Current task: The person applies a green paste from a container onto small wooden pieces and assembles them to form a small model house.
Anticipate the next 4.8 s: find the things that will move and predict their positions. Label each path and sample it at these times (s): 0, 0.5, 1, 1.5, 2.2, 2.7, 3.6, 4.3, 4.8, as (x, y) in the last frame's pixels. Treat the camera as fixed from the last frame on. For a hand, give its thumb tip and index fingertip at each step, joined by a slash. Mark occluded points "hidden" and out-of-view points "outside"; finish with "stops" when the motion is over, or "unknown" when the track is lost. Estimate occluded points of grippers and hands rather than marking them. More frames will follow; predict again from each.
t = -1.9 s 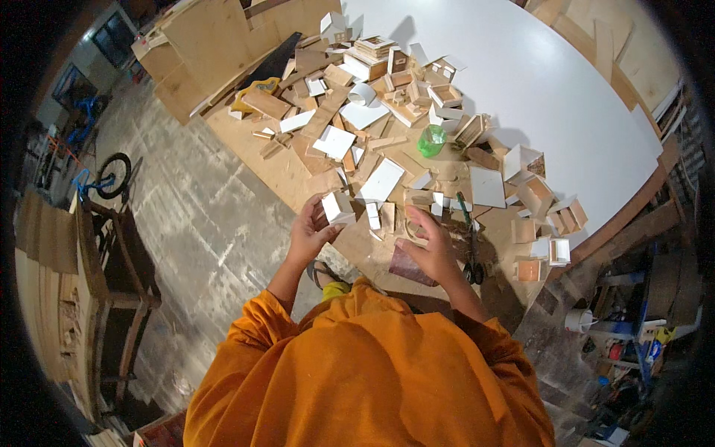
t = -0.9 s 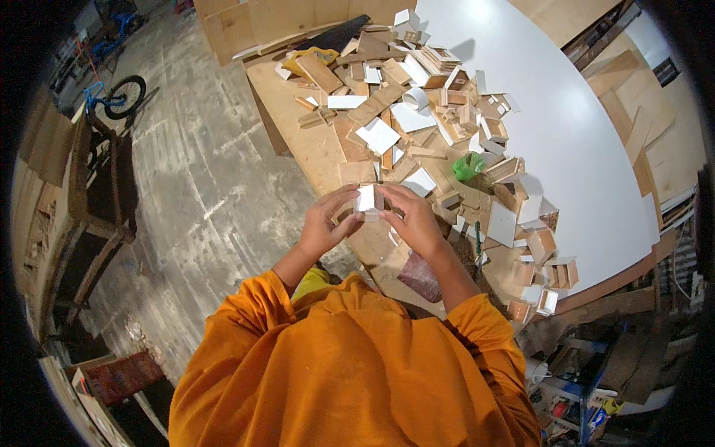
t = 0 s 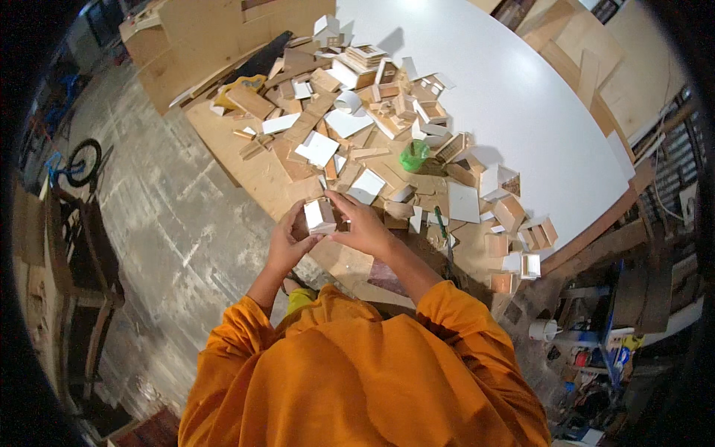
small white model house: (320, 216) (336, 214) (400, 227) (430, 234) (469, 291) (423, 309) (492, 330) (501, 312) (501, 312)
left hand: (320, 237)/(304, 203) (330, 232)/(326, 208) (376, 229)/(379, 222) (391, 215)/(405, 219) (431, 292)/(440, 265) (395, 310)/(410, 281) (321, 271)/(334, 252) (345, 280)/(353, 262) (359, 293)/(368, 274)
right hand: (333, 236)/(328, 190) (340, 229)/(344, 185) (401, 231)/(405, 194) (441, 247)/(437, 215) (437, 309)/(451, 265) (402, 317)/(424, 285) (478, 333)/(497, 328) (488, 321)/(508, 306) (486, 321)/(508, 305)

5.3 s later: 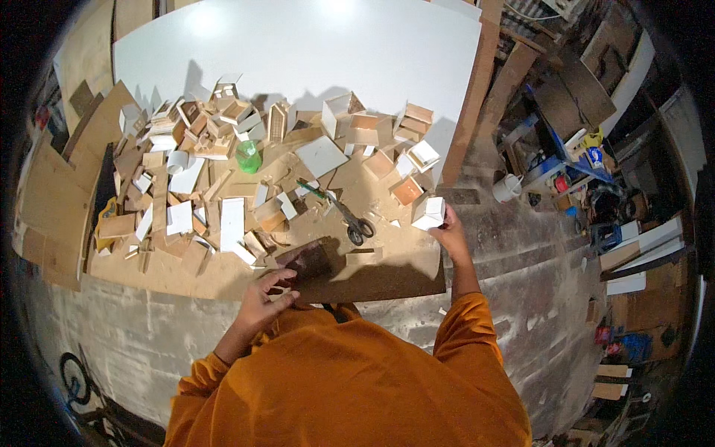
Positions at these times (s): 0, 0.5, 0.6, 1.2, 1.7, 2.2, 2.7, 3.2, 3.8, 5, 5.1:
left hand: (295, 297)/(293, 276) (295, 292)/(296, 274) (292, 291)/(294, 276) (274, 310)/(277, 309) (246, 320)/(251, 322) (236, 311)/(238, 318) (232, 280)/(236, 278) (223, 267)/(245, 259) (181, 288)/(207, 290) (174, 273)/(176, 264) (180, 273)/(183, 263)
right hand: (429, 230)/(434, 203) (446, 231)/(457, 212) (457, 235)/(463, 224) (329, 296)/(330, 302) (277, 312)/(278, 306) (287, 277)/(286, 272) (250, 263)/(249, 256) (248, 264)/(245, 253) (213, 290)/(211, 283) (243, 255)/(243, 251) (247, 255)/(251, 252)

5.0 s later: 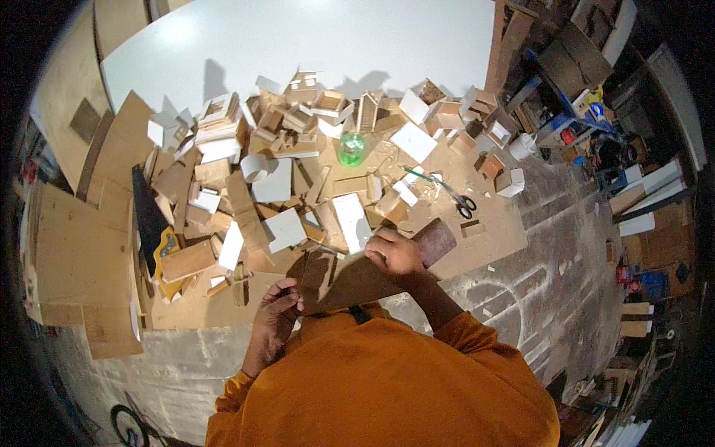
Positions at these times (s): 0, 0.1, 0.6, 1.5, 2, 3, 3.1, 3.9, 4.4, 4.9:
short orange-brown wooden strip: (313, 232) (313, 232) (313, 232) (313, 232) (306, 270) (485, 229) (494, 222) (502, 190) stops
left hand: (293, 295)/(291, 283) (305, 292)/(303, 279) (295, 295)/(292, 284) (280, 311)/(274, 301) (288, 283)/(289, 273) (472, 228)/(473, 224) (481, 223)/(481, 218) (468, 224)/(466, 220) stops
right hand: (370, 253)/(371, 248) (375, 251)/(378, 247) (353, 238)/(352, 230) (325, 239)/(324, 231) (321, 268)/(319, 260) (492, 238)/(493, 233) (501, 229)/(502, 226) (512, 196)/(512, 193) stops

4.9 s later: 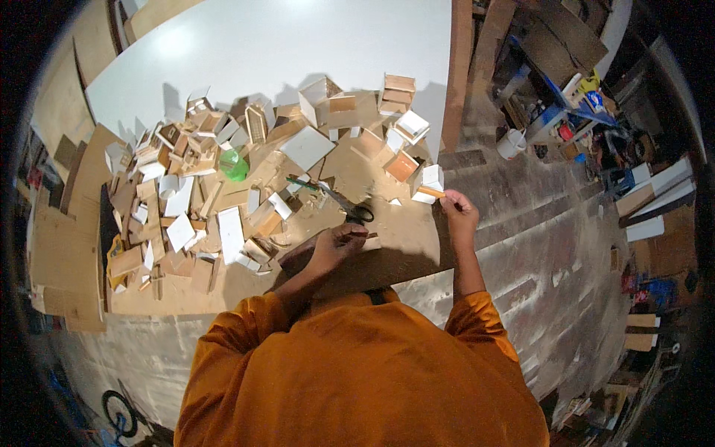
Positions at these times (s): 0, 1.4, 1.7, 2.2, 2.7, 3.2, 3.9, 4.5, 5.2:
short orange-brown wooden strip: (431, 192) (291, 235) (262, 241) (241, 238) (241, 245) (235, 242) hidden hidden (228, 232)
left hand: (361, 239)/(364, 234) (255, 293)/(255, 294) (221, 297)/(223, 296) (183, 284)/(184, 282) (209, 245)/(197, 217) (186, 260)/(179, 238) stops
right hand: (441, 199)/(444, 194) (299, 233)/(294, 226) (265, 238)/(260, 234) (241, 235)/(230, 223) (246, 244)/(237, 231) (243, 243)/(237, 233) (211, 232)/(212, 223) (213, 256)/(217, 248) (227, 242)/(225, 235)

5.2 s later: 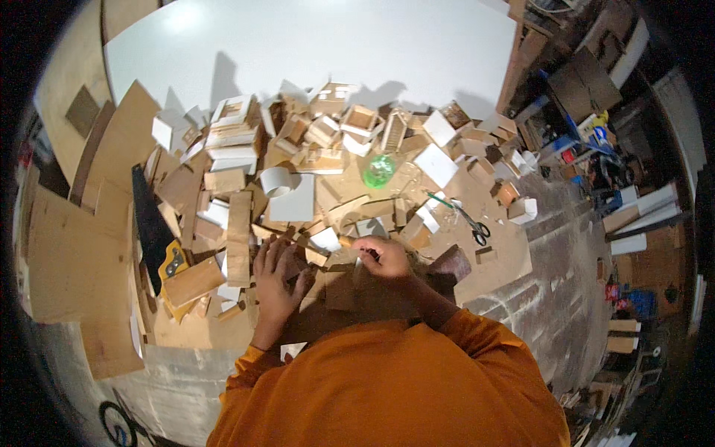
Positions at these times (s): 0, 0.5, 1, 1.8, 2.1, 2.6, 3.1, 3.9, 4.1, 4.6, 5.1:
thin pale wooden stick: hidden hidden hidden hidden hidden hidden hidden (291, 174) (300, 172) (295, 196) (325, 277)
curled white roll: (276, 182) (276, 182) (276, 182) (276, 182) (275, 180) (326, 193) (354, 193) stops
larger white panel: (294, 201) (294, 201) (294, 201) (294, 201) (295, 190) (314, 199) (335, 204) stops
left hand: (303, 272)/(295, 247) (354, 299)/(356, 279) (345, 307)/(347, 285) (348, 305)/(351, 285) (347, 300)/(351, 282) (352, 299)/(356, 283) (352, 300)/(354, 283) (355, 298)/(358, 279) (353, 295)/(358, 278) (350, 294)/(357, 282) (336, 294)/(324, 271)
right hand: (360, 254)/(355, 246) (379, 240)/(373, 237) (372, 247)/(371, 236) (333, 249)/(324, 226) (282, 232)/(271, 205) (318, 241)/(316, 219) (295, 229)/(293, 212) (303, 195)/(306, 186) (309, 194)/(313, 189) (309, 204)/(311, 202) (348, 272)/(346, 267)

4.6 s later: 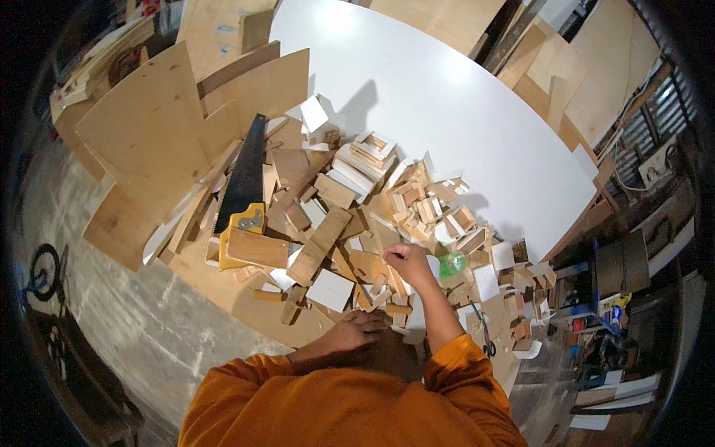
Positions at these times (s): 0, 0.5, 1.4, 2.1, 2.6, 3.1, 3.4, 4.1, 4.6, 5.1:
thin pale wooden stick: (378, 241) (371, 317) (453, 359) (517, 352) stops
left hand: (367, 342)/(378, 336) (373, 335)/(376, 313) (436, 355)/(439, 352) (511, 346)/(509, 345) (510, 341)/(509, 339) (515, 343)/(515, 343) (513, 342)/(512, 341) (511, 343)/(512, 340) (514, 346)/(513, 343) (516, 347)/(516, 342)
right hand: (385, 255)/(385, 254) (391, 324)/(390, 319) (468, 364)/(468, 361) (522, 361)/(520, 361) (523, 357)/(521, 358) stops

